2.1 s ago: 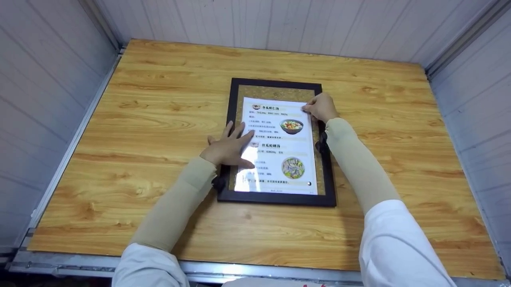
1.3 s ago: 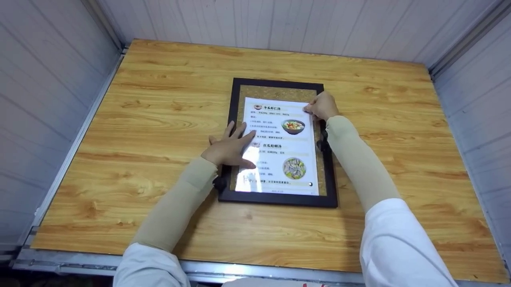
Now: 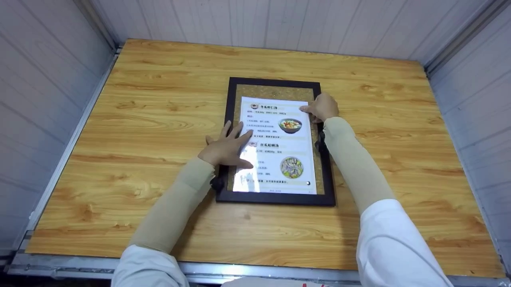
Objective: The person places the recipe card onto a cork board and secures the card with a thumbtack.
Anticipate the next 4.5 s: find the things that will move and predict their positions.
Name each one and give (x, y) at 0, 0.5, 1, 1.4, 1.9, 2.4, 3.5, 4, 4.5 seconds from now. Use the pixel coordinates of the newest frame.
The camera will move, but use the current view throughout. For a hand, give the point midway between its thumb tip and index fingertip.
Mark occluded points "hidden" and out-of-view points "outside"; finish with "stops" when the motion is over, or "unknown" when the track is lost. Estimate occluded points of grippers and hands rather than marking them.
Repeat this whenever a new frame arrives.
purple thumbtack: hidden hidden hidden hidden hidden (346, 138) (347, 140) (347, 137) (331, 134)
right hand: (303, 111) (305, 110) (304, 109) (306, 109) (308, 111) (333, 111) (343, 138) (345, 135) (329, 133)

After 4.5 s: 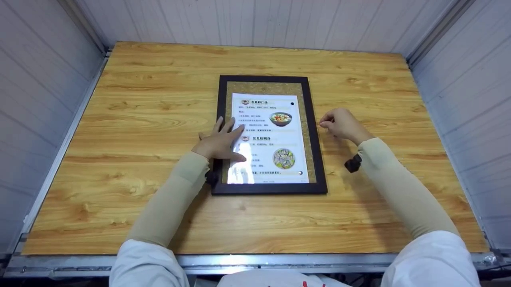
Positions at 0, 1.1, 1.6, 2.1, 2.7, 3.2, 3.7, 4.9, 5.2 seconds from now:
purple thumbtack: (320, 124) (260, 156) (248, 163) (243, 167) (238, 172) stops
right hand: (318, 124) (258, 155) (246, 163) (240, 166) (235, 171) stops

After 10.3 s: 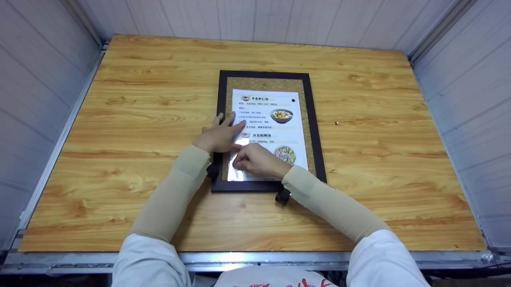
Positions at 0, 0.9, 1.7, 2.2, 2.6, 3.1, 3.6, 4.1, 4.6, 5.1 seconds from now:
right hand: (233, 166) (232, 165) (233, 165) (232, 165) (233, 165) (232, 166) (232, 167) (232, 168) (236, 176) (235, 180)

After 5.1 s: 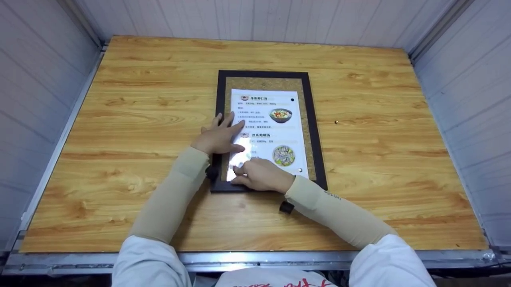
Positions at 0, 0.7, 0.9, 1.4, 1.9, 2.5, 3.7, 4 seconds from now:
brass thumbtack: (336, 122) (336, 122) (336, 122) hidden hidden (334, 126) (285, 98) (268, 93)
right hand: (234, 180) (264, 139) (291, 122) (329, 115) (336, 116) (334, 124) (284, 98) (267, 93)

